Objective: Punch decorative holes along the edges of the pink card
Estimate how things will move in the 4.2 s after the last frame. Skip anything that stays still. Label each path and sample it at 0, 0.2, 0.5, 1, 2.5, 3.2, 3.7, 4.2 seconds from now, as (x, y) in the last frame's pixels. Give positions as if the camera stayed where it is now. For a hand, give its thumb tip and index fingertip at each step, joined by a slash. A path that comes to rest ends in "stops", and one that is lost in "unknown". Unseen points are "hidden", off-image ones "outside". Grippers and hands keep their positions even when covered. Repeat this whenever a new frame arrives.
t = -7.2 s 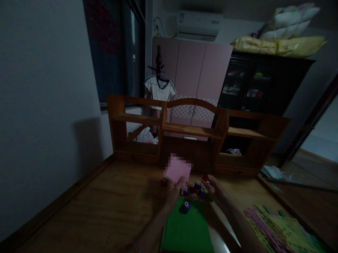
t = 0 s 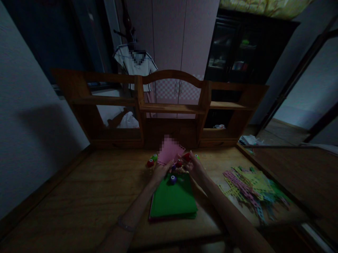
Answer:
red craft punch: (187, 157) (189, 157) (189, 156) (184, 161) (180, 165) (180, 167) hidden hidden
left hand: (174, 161)/(172, 169) (175, 162)/(174, 163) (177, 163)/(174, 156) (172, 159)/(170, 159) (174, 160)/(173, 157) (177, 162)/(177, 157) unknown
right hand: (191, 152)/(187, 157) (193, 151)/(189, 156) (194, 151)/(189, 155) (186, 156)/(183, 161) (182, 159)/(179, 166) (181, 161)/(180, 167) stops

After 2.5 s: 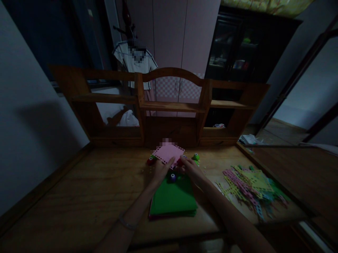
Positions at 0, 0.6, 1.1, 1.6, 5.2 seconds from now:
pink card: (168, 153) (171, 155) (170, 156) (170, 156) (161, 151)
red craft punch: (151, 161) (151, 161) (151, 161) (151, 161) (186, 151)
right hand: (182, 157)/(179, 165) (181, 159)/(180, 165) (180, 160)/(179, 164) (180, 160)/(180, 166) (190, 149)/(188, 150)

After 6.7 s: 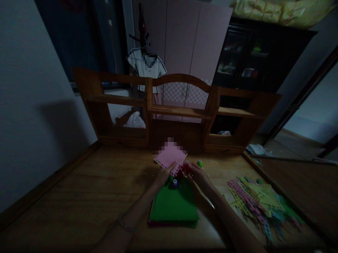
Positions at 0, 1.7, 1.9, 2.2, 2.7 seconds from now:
pink card: (171, 157) (175, 160) (175, 160) (178, 159) (181, 160)
left hand: (177, 163)/(176, 159) (178, 165)/(179, 163) (179, 165)/(179, 163) (180, 166)/(182, 164) (182, 167)/(184, 169)

